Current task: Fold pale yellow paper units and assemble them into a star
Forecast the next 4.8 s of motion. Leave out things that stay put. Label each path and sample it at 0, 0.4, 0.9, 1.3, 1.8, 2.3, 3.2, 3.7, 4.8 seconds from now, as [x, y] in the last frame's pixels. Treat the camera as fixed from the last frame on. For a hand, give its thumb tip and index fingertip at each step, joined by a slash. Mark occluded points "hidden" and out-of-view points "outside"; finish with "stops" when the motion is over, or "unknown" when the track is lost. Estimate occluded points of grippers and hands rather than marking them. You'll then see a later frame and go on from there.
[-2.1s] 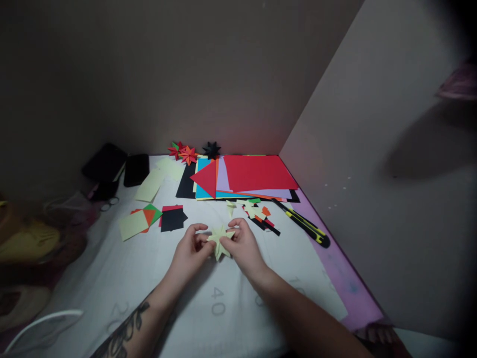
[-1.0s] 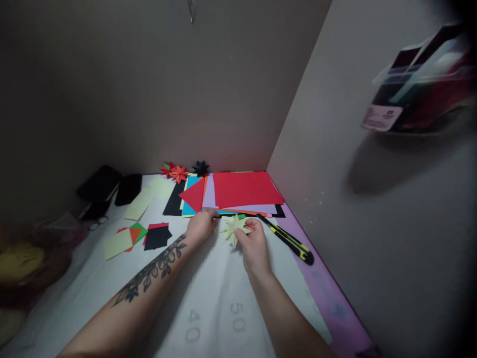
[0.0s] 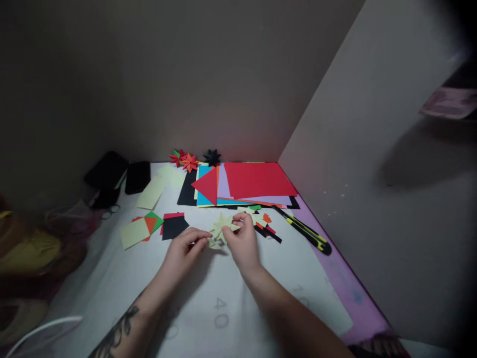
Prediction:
pale yellow paper star: [223, 228] [223, 237] [219, 239] [216, 241] stops
right hand: [226, 228]/[235, 220] [224, 237]/[231, 230] [220, 239]/[227, 231] [217, 240]/[224, 232] [217, 243]/[225, 234] [215, 245]/[224, 232] [219, 242]/[226, 231] stops

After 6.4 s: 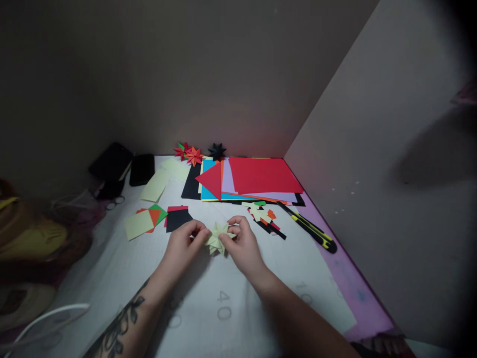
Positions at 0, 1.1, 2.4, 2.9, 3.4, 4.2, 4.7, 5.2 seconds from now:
left hand: [208, 230]/[205, 238] [214, 234]/[203, 229] [220, 241]/[212, 225] [217, 236]/[209, 228] [213, 234]/[205, 229] [216, 243]/[215, 232] [217, 238]/[216, 238] [217, 238]/[216, 229]
right hand: [222, 236]/[228, 226] [219, 237]/[226, 227] [222, 234]/[231, 223] [221, 234]/[228, 226] [222, 238]/[219, 239] [222, 236]/[220, 236] stops

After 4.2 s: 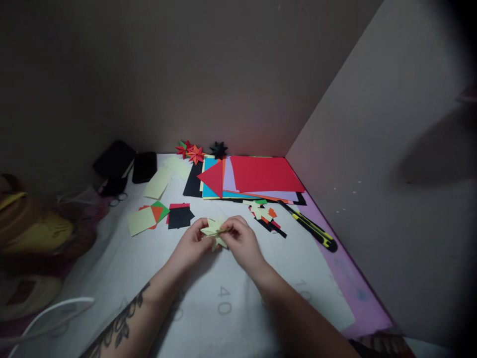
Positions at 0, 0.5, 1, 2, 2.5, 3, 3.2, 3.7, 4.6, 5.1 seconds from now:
pale yellow paper star: [215, 232] [217, 232] [218, 235] [221, 233] [218, 236] [217, 241] stops
left hand: [217, 239]/[216, 228] [218, 234]/[217, 235] [218, 234]/[217, 226] [218, 238]/[220, 235] [216, 231]/[207, 220] [217, 235]/[213, 225] [216, 235]/[212, 225] [216, 231]/[210, 226] [215, 235]/[211, 225] [216, 240]/[209, 217]
right hand: [223, 233]/[221, 232] [226, 234]/[221, 234] [227, 233]/[224, 234] [223, 223]/[226, 225] [222, 226]/[220, 227] [220, 230]/[215, 230] [223, 225]/[216, 230] [219, 234]/[221, 238] stops

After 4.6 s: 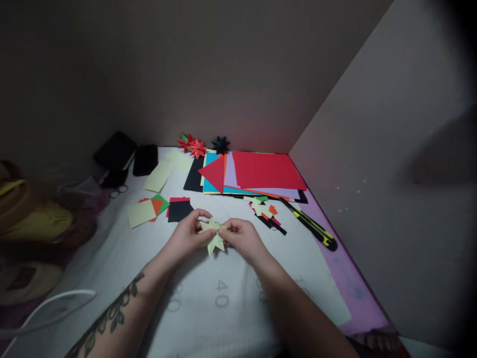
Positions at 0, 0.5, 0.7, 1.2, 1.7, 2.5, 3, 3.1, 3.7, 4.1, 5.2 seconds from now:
pale yellow paper star: [215, 236] [215, 235] [216, 231] [215, 229] [213, 228] [215, 228] [219, 222] [221, 220] [212, 231] [213, 231] [209, 238]
left hand: [215, 230]/[210, 220] [216, 234]/[209, 212] [217, 231]/[203, 204] [216, 228]/[196, 198] [214, 223]/[202, 207] [216, 224]/[206, 208] [214, 219]/[208, 207] [208, 213]/[208, 209] [217, 228]/[209, 218] [218, 230]/[211, 222] [216, 242]/[207, 235]
right hand: [218, 231]/[221, 234] [217, 228]/[225, 235] [220, 224]/[228, 233] [219, 226]/[227, 235] [219, 224]/[222, 233] [222, 221]/[226, 234] [223, 222]/[230, 229] [227, 218]/[234, 227] [221, 227]/[222, 227] [224, 224]/[223, 226] [234, 238]/[224, 241]

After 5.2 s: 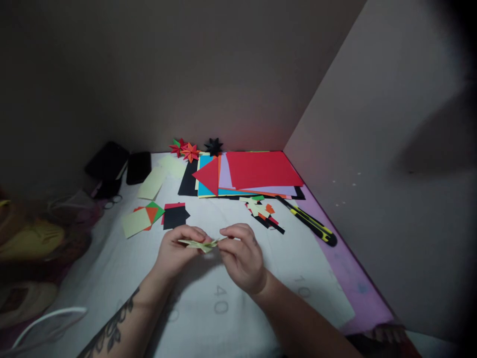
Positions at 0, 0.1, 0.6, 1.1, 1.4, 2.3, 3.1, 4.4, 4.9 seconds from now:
pale yellow paper star: [201, 246] [201, 247] [202, 246] [202, 244] [199, 244] [201, 246] [202, 249] [203, 251] [207, 231]
left hand: [209, 249]/[201, 242] [208, 251]/[200, 244] [209, 249]/[201, 242] [209, 246]/[199, 241] [207, 247]/[197, 240] [207, 254]/[200, 242] [209, 253]/[200, 243] [207, 254]/[200, 249] [210, 229]/[202, 223]
right hand: [227, 244]/[216, 248] [228, 244]/[216, 250] [230, 245]/[215, 253] [228, 247]/[222, 254] [224, 254]/[215, 256] [222, 245]/[219, 251] [223, 255]/[215, 262] [224, 249]/[222, 254] [220, 234]/[224, 223]

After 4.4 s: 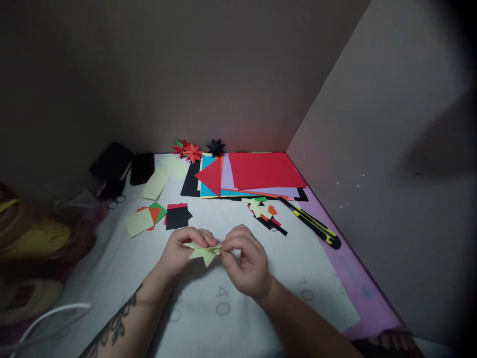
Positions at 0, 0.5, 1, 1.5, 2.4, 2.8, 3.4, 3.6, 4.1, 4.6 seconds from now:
pale yellow paper star: [205, 252] [209, 231] [213, 238] [212, 235] [213, 239] [216, 234] [215, 231] [216, 234] [213, 228] [211, 231]
left hand: [209, 255]/[202, 249] [212, 229]/[204, 223] [216, 236]/[208, 223] [214, 234]/[205, 225] [215, 234]/[209, 232] [215, 236]/[210, 230] [211, 235]/[211, 233] [209, 237]/[213, 235] [208, 232]/[204, 228] [207, 234]/[204, 231]
right hand: [226, 249]/[224, 254] [222, 235]/[226, 224] [219, 233]/[225, 223] [220, 231]/[225, 223] [224, 232]/[218, 230] [225, 233]/[218, 229] [225, 233]/[219, 236] [229, 235]/[220, 237] [227, 237]/[212, 234] [227, 241]/[221, 235]

